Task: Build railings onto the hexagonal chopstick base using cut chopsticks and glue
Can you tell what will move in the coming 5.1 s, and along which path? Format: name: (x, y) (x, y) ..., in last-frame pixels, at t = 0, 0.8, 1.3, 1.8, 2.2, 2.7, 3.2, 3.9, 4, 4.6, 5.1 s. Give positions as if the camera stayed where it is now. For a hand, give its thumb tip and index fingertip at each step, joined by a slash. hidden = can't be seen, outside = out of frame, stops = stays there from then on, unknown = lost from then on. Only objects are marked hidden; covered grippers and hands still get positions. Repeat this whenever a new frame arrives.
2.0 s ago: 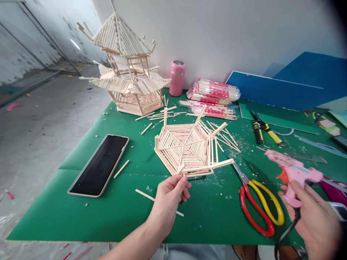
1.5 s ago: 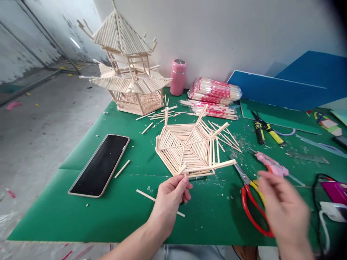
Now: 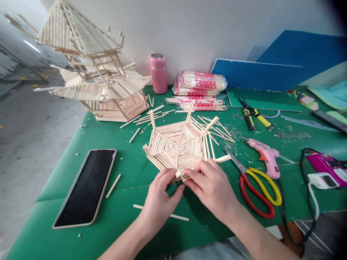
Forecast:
right hand: (188, 178)/(184, 174) (200, 187)/(196, 182) (199, 172)/(196, 181) (198, 172)/(195, 181) (198, 173)/(195, 182) (188, 178)/(187, 185) (187, 177)/(188, 187) (187, 176)/(189, 187) (186, 178)/(188, 186) (184, 176)/(187, 187) (185, 175)/(187, 189)

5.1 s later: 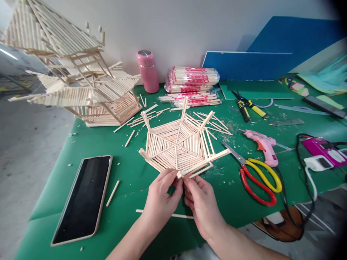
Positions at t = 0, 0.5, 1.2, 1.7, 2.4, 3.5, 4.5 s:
left hand: (180, 180)/(185, 180) (179, 180)/(180, 173) (180, 179)/(184, 180) stops

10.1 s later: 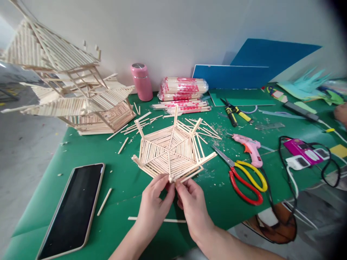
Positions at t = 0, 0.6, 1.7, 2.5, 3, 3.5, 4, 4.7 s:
right hand: (177, 180)/(177, 189) (176, 180)/(178, 189) (183, 183)/(185, 193) (178, 180)/(183, 188) (180, 179)/(183, 189) (178, 180)/(184, 189) (180, 180)/(183, 192) (181, 181)/(181, 190)

